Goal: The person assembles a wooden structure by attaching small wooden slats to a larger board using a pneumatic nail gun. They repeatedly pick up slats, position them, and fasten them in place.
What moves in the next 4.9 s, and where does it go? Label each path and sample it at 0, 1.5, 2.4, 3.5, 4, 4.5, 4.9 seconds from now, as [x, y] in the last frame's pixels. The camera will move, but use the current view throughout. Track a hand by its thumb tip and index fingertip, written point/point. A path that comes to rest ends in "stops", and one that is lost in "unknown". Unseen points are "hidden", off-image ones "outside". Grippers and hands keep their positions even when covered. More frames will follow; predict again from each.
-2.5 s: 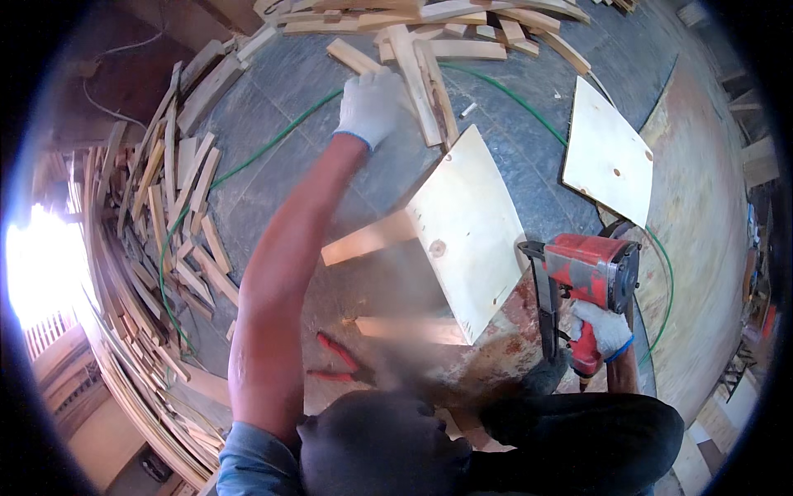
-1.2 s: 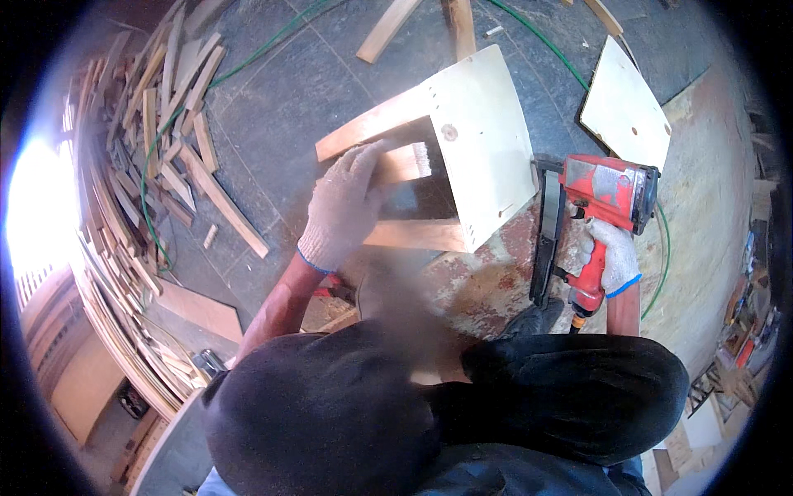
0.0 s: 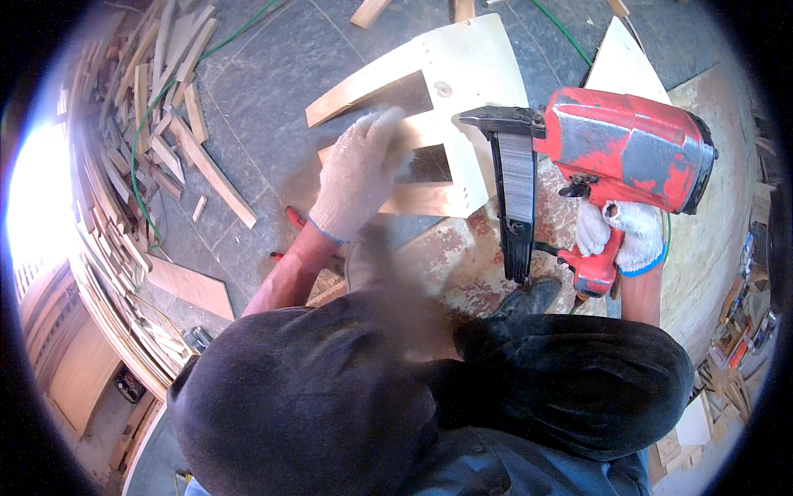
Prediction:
red pneumatic nail gun: [601, 174] [596, 176] [617, 195] [605, 196] [603, 201] stops
plywood board with attached slats: [473, 99] [473, 99] [485, 106] [509, 71] stops
short wooden slat: [390, 136] [400, 136] [400, 138] [386, 151] [425, 134] stops
short wooden slat: [463, 9] [463, 9] [463, 9] [463, 9] [463, 9] outside outside
short wooden slat: [369, 11] [369, 11] [369, 11] [369, 11] outside outside [471, 30]
left hand: [398, 150]/[396, 112] [401, 146]/[404, 105] [371, 97]/[361, 55] [411, 190]/[417, 165] outside [466, 1]/outside outside
right hand: [611, 207]/[576, 168] [597, 210]/[591, 227] [614, 217]/[602, 212] [605, 201]/[596, 206] [603, 207]/[595, 210] stops

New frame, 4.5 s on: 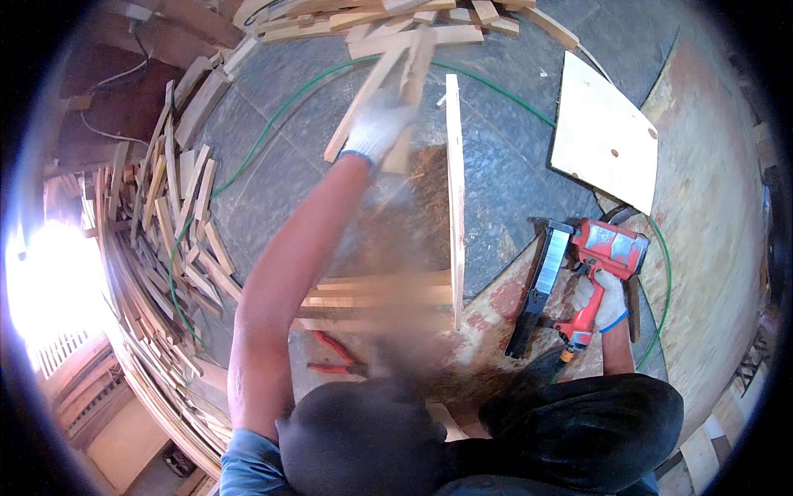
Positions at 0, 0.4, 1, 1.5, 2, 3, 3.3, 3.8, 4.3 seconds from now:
red pneumatic nail gun: [598, 260] [600, 258] [598, 258] [597, 259] [591, 255] [590, 260] [598, 248] [587, 237] [583, 228]
short wooden slat: [410, 99] [372, 104] [314, 131] [355, 193] [329, 311] [308, 122] [293, 139] [301, 163] [311, 172]
short wooden slat: [362, 103] [433, 132] stops
left hand: [417, 111]/[401, 111] [375, 110]/[365, 99] [296, 119]/[335, 111] [356, 192]/[378, 203] [336, 323]/[336, 310] [294, 154]/[278, 116] [291, 168]/[280, 136] [316, 183]/[298, 154] [335, 187]/[318, 162]
right hand: [600, 269]/[589, 274] [603, 266]/[589, 272] [600, 264]/[589, 272] [599, 263]/[591, 277] [593, 263]/[585, 265] [591, 269]/[584, 276] [599, 268]/[583, 263] [591, 270]/[564, 263] [588, 258]/[578, 284]

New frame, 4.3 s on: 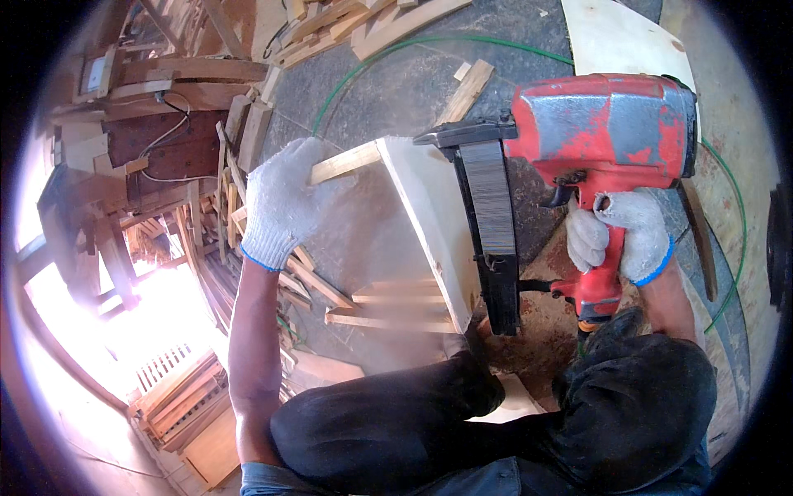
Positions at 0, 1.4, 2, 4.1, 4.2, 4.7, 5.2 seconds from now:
red pneumatic nail gun: [590, 161] [564, 159] [561, 161] [575, 166] [573, 165] [560, 158] [558, 158]
short wooden slat: [325, 170] [331, 165] [330, 164] [345, 151] [344, 151] [323, 166] [323, 167]
left hand: [349, 177]/[331, 160] [356, 170]/[336, 156] [357, 171]/[338, 155] [379, 168]/[380, 130] [379, 167]/[380, 130] [352, 180]/[337, 154] [351, 182]/[337, 161]
right hand: [601, 195]/[600, 227] [572, 192]/[574, 224] [571, 187]/[565, 212] [584, 201]/[540, 200] [583, 198]/[542, 200] [569, 187]/[562, 207] [569, 191]/[530, 201]

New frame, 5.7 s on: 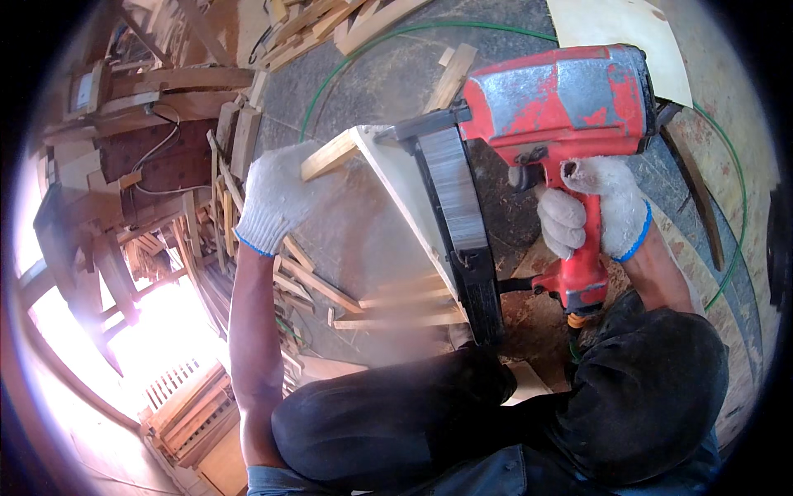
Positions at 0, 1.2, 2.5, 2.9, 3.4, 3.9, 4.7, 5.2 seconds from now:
red pneumatic nail gun: [554, 130] [579, 154] [575, 167] [575, 164] [575, 157] [567, 152] [590, 209] [583, 217]
short wooden slat: [313, 164] [295, 175] stops
short wooden slat: hidden hidden outside outside outside [146, 196] [358, 258] [355, 252]
left hand: [341, 174]/[328, 155] [319, 65]/[316, 64] outside outside outside [130, 103]/[148, 64] [400, 253]/[385, 216] [399, 249]/[386, 216]
right hand: [568, 162]/[549, 185] [582, 177]/[579, 184] [576, 190]/[575, 197] [574, 189]/[568, 190] [575, 178]/[567, 178] [570, 163]/[566, 175] [602, 232]/[579, 230] [596, 243]/[597, 266]

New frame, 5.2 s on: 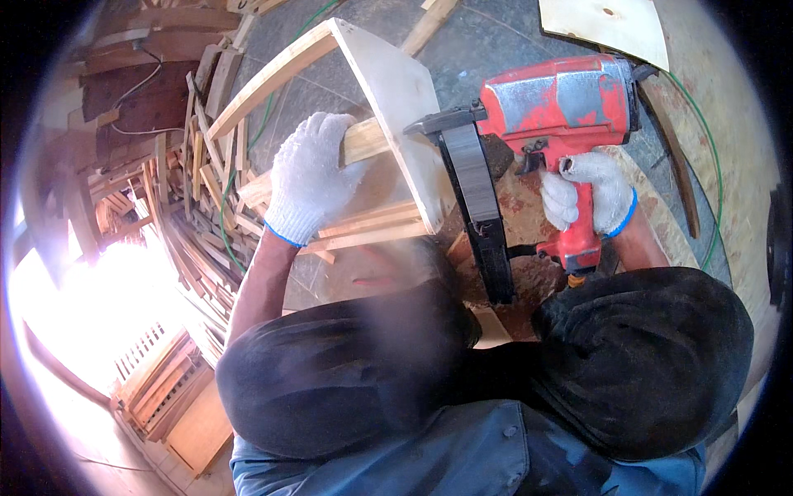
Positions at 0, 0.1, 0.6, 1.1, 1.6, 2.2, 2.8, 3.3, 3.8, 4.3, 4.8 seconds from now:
red pneumatic nail gun: [551, 131] [551, 132] [547, 132] [544, 130] [544, 129] [544, 125] [549, 121] [545, 117] [594, 118] [591, 114] [599, 116]
plywood board with attached slats: [396, 109] [396, 109] [396, 109] [396, 109] [396, 109] [396, 109] [396, 109] [396, 109] [399, 119] [249, 25] [261, 24]
short wooden slat: [369, 222] [369, 222] [369, 222] [369, 222] [369, 222] [369, 222] [369, 222] [369, 222] [367, 224] [236, 100] [262, 69]
short wooden slat: [269, 76] [269, 76] [269, 76] [269, 76] [269, 76] [269, 76] [269, 76] [269, 76] [277, 68] [194, 86] [261, 99]
short wooden slat: [317, 159] [320, 158] [319, 159] [315, 160] [323, 158] [323, 157] [330, 154] [321, 159] [308, 164] [209, 96] hidden
left hand: [363, 160]/[352, 125] [363, 159]/[353, 125] [363, 160]/[353, 126] [361, 159]/[349, 127] [347, 170]/[331, 123] [337, 166]/[333, 132] [339, 167]/[336, 135] [344, 172]/[336, 133] [288, 83]/[277, 56] [209, 108]/[192, 95] [287, 102]/[269, 78]
right hand: [566, 158]/[567, 184] [567, 158]/[568, 185] [562, 159]/[565, 184] [559, 155]/[565, 184] [559, 153]/[562, 182] [562, 151]/[539, 165] [564, 141]/[527, 156] [561, 137]/[537, 152] [604, 118]/[596, 133] stops

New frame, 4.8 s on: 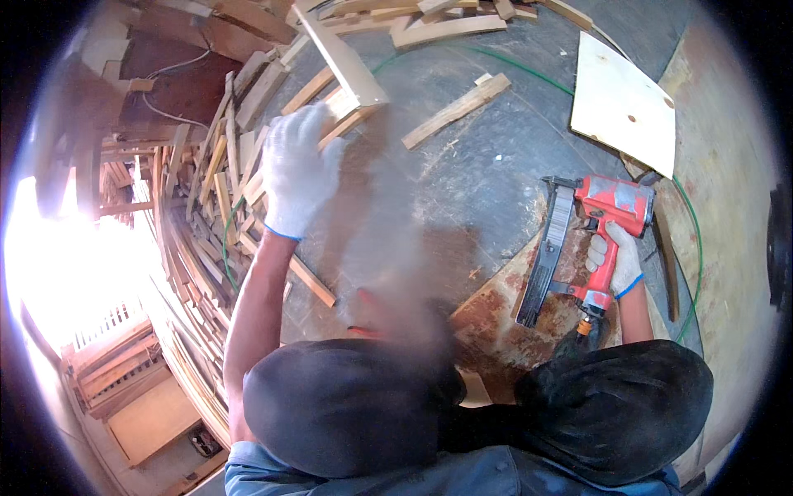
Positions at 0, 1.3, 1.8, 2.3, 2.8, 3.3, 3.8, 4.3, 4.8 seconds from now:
red pneumatic nail gun: [606, 215] [604, 201] [598, 179] [600, 169] stops
plywood board with attached slats: [341, 60] [352, 60] [370, 144] [383, 151] [398, 177] [348, 120] stops
short wooden slat: [325, 105] [327, 95] [304, 129] [317, 131] [328, 149] [315, 160] stops
short wooden slat: [320, 136] [316, 145] [358, 249] [361, 257] [368, 278] [317, 284] stops
short wooden slat: [456, 109] [456, 109] [456, 109] [449, 128] [452, 132] [466, 105] [401, 178] [414, 185] [398, 219]
short wooden slat: hidden hidden [332, 193] [334, 201] [351, 221] [313, 235] stops
left hand: [341, 146]/[330, 117] [362, 127]/[353, 119] [423, 242]/[419, 242] [433, 252]/[426, 249] [438, 275]/[432, 269] [374, 236]/[374, 219] [440, 230]/[458, 188] [451, 229]/[470, 188] [456, 245]/[464, 200]
right hand: [610, 220]/[599, 228] [617, 211]/[607, 221] [592, 179]/[602, 177] [477, 140]/[459, 118] [472, 139]/[454, 121] [496, 133]/[505, 122] [429, 117]/[421, 155] [434, 132]/[421, 159] [511, 142]/[504, 155]

